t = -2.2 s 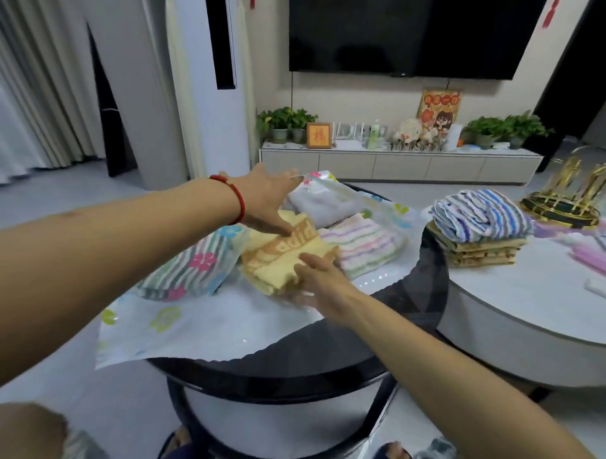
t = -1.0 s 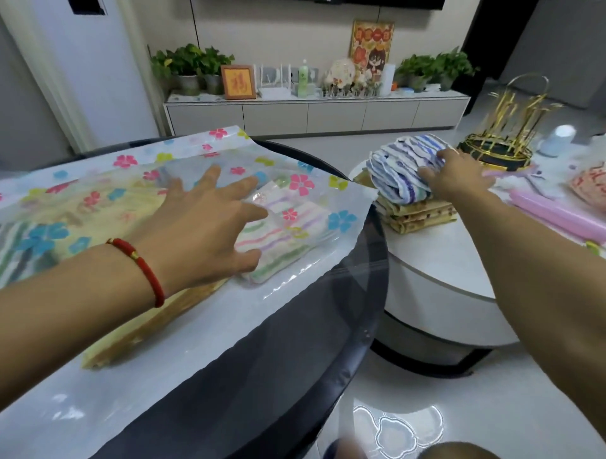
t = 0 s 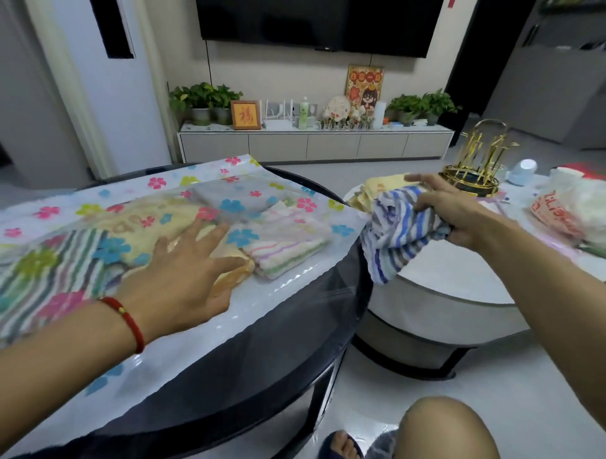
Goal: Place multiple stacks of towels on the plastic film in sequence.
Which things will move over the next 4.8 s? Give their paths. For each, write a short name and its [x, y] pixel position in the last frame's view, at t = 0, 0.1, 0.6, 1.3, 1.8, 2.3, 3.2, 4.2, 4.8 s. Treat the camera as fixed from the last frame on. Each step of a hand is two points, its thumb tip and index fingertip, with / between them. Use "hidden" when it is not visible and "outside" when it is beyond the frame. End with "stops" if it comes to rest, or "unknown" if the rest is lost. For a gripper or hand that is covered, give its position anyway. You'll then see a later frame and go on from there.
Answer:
flower-print plastic bag: [156, 265] [143, 266] [101, 302] [131, 276] [121, 276] [198, 236] [153, 258] [185, 251] [222, 243]
blue and white striped towel: [402, 227] [410, 246] [286, 307] [123, 314] [67, 267] stops
pale yellow logo towel: [383, 187] [383, 187] [383, 187] [383, 187] [383, 187] [394, 196] [402, 282] [290, 217] [290, 217]
tan towel with dotted brown trim: [358, 202] [358, 202] [358, 202] [358, 202] [358, 202] [358, 202] [358, 202] [358, 202] [392, 201]
left hand: [233, 289]/[246, 259] [207, 313]/[231, 273] [134, 310]/[159, 222] [118, 274]/[163, 196] [238, 269]/[251, 222] [304, 244]/[314, 210] [255, 198]/[263, 170] [313, 224]/[315, 202] [315, 222]/[320, 204]
right hand: [416, 207]/[405, 179] [423, 227]/[404, 206] [300, 287]/[263, 265] [104, 339]/[102, 314] [316, 261]/[298, 260] [403, 196]/[406, 193] [405, 227]/[375, 223] [405, 212]/[401, 210] [407, 205]/[408, 190]

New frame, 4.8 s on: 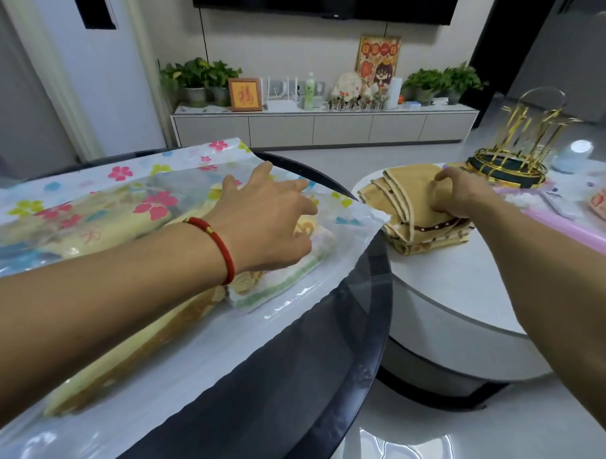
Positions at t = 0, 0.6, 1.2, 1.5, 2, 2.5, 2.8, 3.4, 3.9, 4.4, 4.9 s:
flower-print plastic bag: [170, 265] [54, 317] [26, 349] [1, 361] [82, 292] [159, 263] [117, 267] outside outside [57, 301] [177, 255]
tan towel with dotted brown trim: [417, 199] [465, 242] [85, 253] [116, 264] stops
white towel with red and blue stripes: [431, 238] [431, 238] [431, 238] [431, 238] [431, 238] [414, 207] [416, 209] [274, 413] [86, 258] [82, 244] [82, 244]
thick yellow adidas towel: hidden hidden [446, 260] [446, 260] [446, 260] [446, 260] [446, 260] [446, 260] [446, 260] [446, 260] [415, 215]
left hand: [309, 233]/[318, 206] [191, 279]/[209, 240] [99, 85]/[92, 88] [163, 183]/[153, 142] [258, 263]/[281, 226] [279, 252]/[306, 227] [248, 254]/[248, 255] [87, 269]/[106, 144] [79, 149]/[99, 116] [269, 273]/[266, 223] [315, 253]/[312, 225]
right hand: [434, 202]/[436, 182] [476, 213]/[456, 187] [145, 250]/[136, 210] [216, 295]/[206, 279] [439, 256]/[437, 254] [443, 215]/[455, 194] [459, 196]/[446, 182] [341, 339]/[280, 310] [164, 267]/[141, 247] [436, 275]/[418, 274] [434, 220]/[453, 214]

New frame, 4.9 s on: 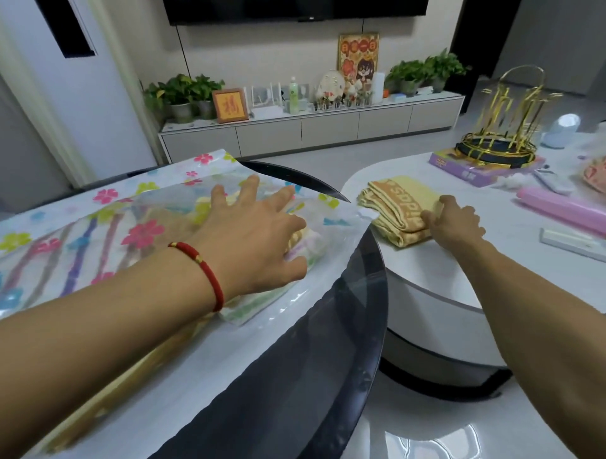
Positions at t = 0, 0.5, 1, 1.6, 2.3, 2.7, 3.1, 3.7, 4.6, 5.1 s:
flower-print plastic bag: [161, 274] [91, 308] outside outside [162, 282] [127, 293] outside outside outside [12, 356]
thick yellow adidas towel: [402, 208] [422, 234] outside [62, 288] stops
thin yellow logo towel: [433, 297] [433, 297] [433, 297] [433, 297] [399, 209] [412, 239] [465, 344] [216, 232] [211, 278] [211, 278]
left hand: [302, 258]/[298, 229] [242, 294]/[244, 259] [53, 284]/[87, 201] [140, 263]/[154, 208] [285, 257]/[281, 220] [256, 271]/[257, 235] [178, 260]/[204, 191] [148, 219]/[179, 167] [18, 372]/[98, 260] outside/[152, 371]
right hand: [425, 211]/[444, 203] [458, 234]/[439, 214] [302, 369]/[260, 342] [299, 283]/[277, 278] [416, 213]/[418, 211] [427, 249]/[421, 229] [495, 282]/[429, 256] [224, 255]/[240, 221] [111, 338]/[114, 289] [184, 434]/[210, 398]

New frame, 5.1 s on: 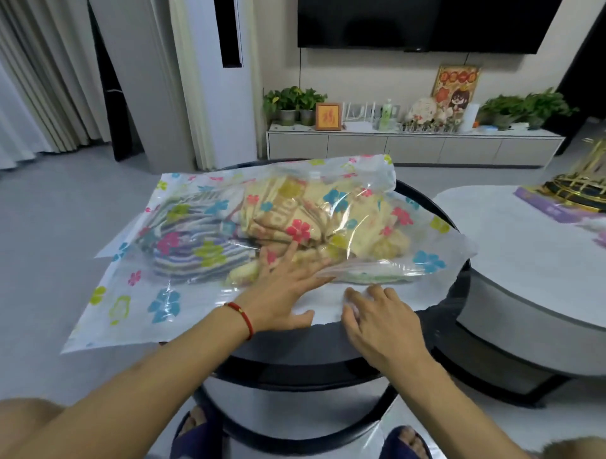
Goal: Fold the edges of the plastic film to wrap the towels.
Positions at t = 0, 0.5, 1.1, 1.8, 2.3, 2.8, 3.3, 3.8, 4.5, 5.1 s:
flower-print plastic bag: [275, 241] [277, 251] [286, 243] [311, 246] [304, 255] [294, 253] [293, 248] [293, 249] [295, 252] [305, 232]
left hand: [314, 315]/[336, 268] [323, 336]/[318, 325] [495, 289]/[487, 263] [477, 314]/[469, 310] [437, 322]/[429, 322] [381, 312]/[380, 310] [261, 315]/[265, 311] [203, 317]/[207, 310] [86, 352]/[98, 320] [274, 276]/[268, 246]
right hand: [351, 303]/[353, 298] [369, 299]/[363, 294] [494, 283]/[494, 290] [487, 297]/[482, 305] [507, 306]/[507, 326] [414, 324]/[408, 289] [426, 323]/[417, 305] [312, 324]/[287, 307] [293, 329]/[295, 316] [330, 273]/[341, 236]

